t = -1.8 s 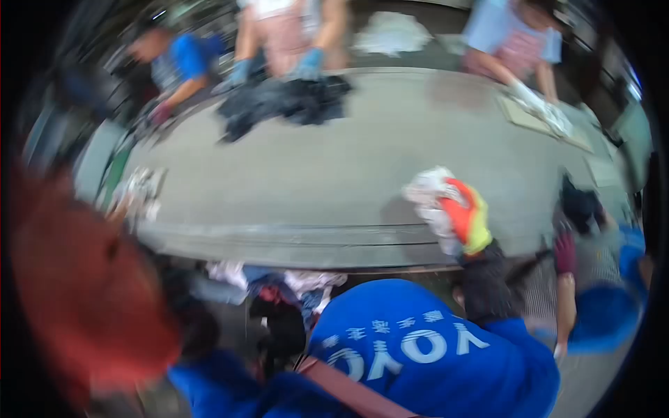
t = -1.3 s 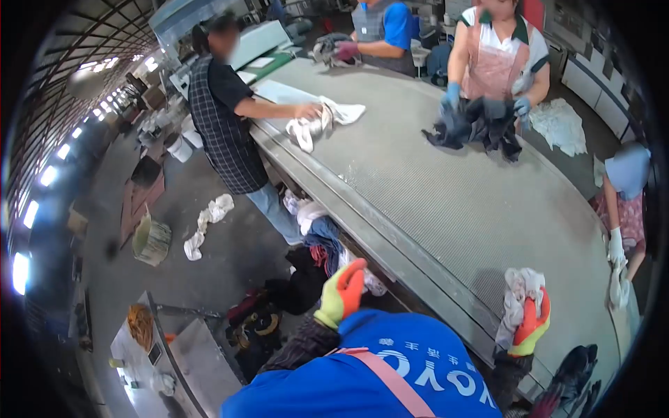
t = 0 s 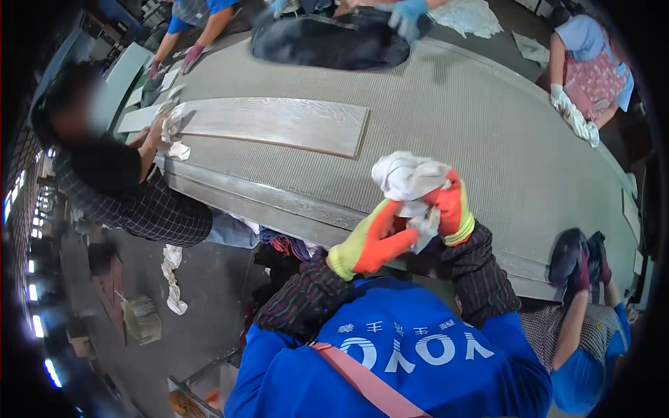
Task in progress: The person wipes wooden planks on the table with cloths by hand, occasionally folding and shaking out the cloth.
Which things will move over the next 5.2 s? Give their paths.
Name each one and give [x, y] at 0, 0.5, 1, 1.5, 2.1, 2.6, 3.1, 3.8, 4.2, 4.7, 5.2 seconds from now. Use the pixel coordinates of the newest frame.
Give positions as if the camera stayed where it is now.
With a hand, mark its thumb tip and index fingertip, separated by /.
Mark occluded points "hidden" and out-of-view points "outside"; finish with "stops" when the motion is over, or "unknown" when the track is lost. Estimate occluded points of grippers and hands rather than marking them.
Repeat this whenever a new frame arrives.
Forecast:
white wiping cloth: [410, 184] [403, 122] [539, 196] [376, 128] [408, 123] [354, 115] [273, 100] [220, 91] [246, 78] [270, 77] [283, 90]
left hand: [409, 238]/[416, 205] [319, 141]/[311, 122] [379, 161]/[370, 137] [310, 153]/[298, 136] [379, 159]/[368, 136] [348, 162]/[351, 148] [216, 126]/[217, 110] [198, 125]/[200, 107] [177, 121]/[178, 108] [181, 116]/[185, 102] [186, 123]/[195, 111]
right hand: [429, 184]/[424, 160] [417, 124]/[405, 117] [547, 191]/[546, 182] [368, 142]/[365, 134] [393, 143]/[391, 125] [359, 123]/[368, 111] [266, 111]/[276, 81] [219, 106]/[221, 95] [244, 87]/[246, 74] [264, 86]/[270, 73] [278, 87]/[286, 75]

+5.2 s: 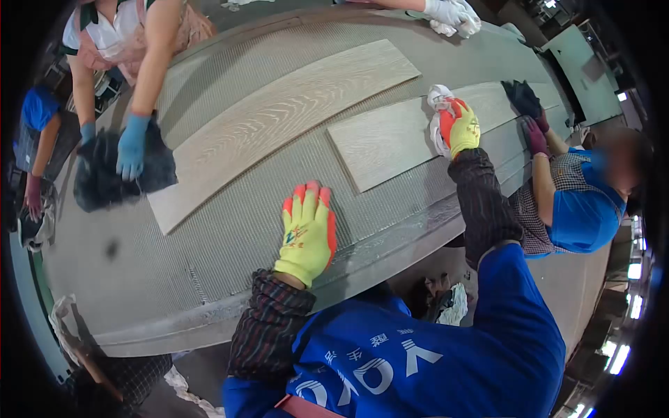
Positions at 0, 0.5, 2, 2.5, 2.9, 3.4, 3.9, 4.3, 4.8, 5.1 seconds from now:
white wiping cloth: [441, 117] [175, 310] [142, 396] [176, 403] [175, 395] [175, 408] [180, 398] [184, 399] [239, 393] [232, 396]
left hand: [328, 219]/[326, 194] [184, 352]/[168, 332] [130, 408]/[120, 387] [154, 413]/[144, 395] [146, 414]/[133, 394] [147, 395]/[139, 375] [172, 405]/[172, 382] [170, 396]/[161, 374] [165, 387]/[154, 376] [165, 378]/[159, 364]
right hand: [418, 115]/[414, 102] [185, 327]/[173, 297] [125, 363]/[117, 358] [167, 391]/[153, 373] [153, 376]/[145, 363] [158, 415]/[147, 399] [178, 411]/[163, 393] [186, 417]/[169, 401] [207, 382]/[217, 382] [240, 398]/[223, 387]

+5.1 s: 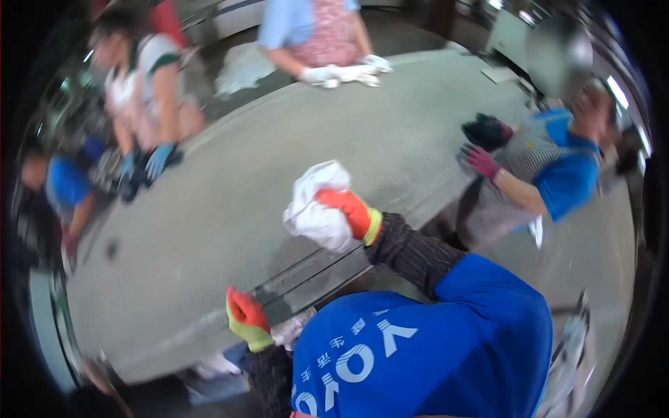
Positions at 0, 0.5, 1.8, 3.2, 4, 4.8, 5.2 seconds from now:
white wiping cloth: [319, 205] [390, 201] [374, 189] [282, 222] [164, 270] [211, 223] [264, 181]
left hand: [237, 296]/[232, 288] [242, 294]/[235, 288] [233, 310]/[225, 309] [242, 319]/[232, 312] [153, 302]/[145, 293] [199, 279]/[187, 264] [156, 300]/[146, 293]
right hand: [325, 200]/[313, 198] [395, 195]/[373, 194] [391, 188]/[381, 174] [282, 207]/[269, 206] [171, 267]/[171, 256] [213, 235]/[212, 216] [260, 185]/[257, 184]

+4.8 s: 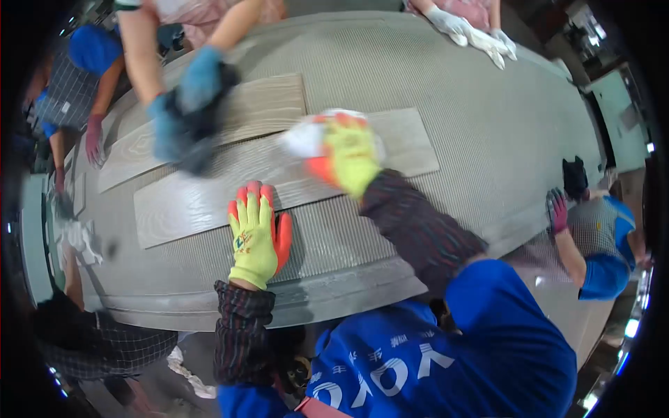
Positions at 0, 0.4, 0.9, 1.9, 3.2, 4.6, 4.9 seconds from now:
white wiping cloth: [319, 138] [416, 116] [424, 97] [274, 54] [88, 196] [112, 163] [78, 166]
left hand: [280, 218]/[264, 191] [181, 225]/[167, 212] [199, 212]/[188, 191] [153, 131]/[173, 122] [78, 225]/[73, 214] [97, 210]/[102, 192] [60, 238]/[57, 226]
right hand: [318, 156]/[323, 129] [411, 119]/[399, 111] [385, 97]/[375, 98] [256, 59]/[262, 53] [95, 213]/[89, 198] [115, 165]/[115, 153] [74, 164]/[77, 151]

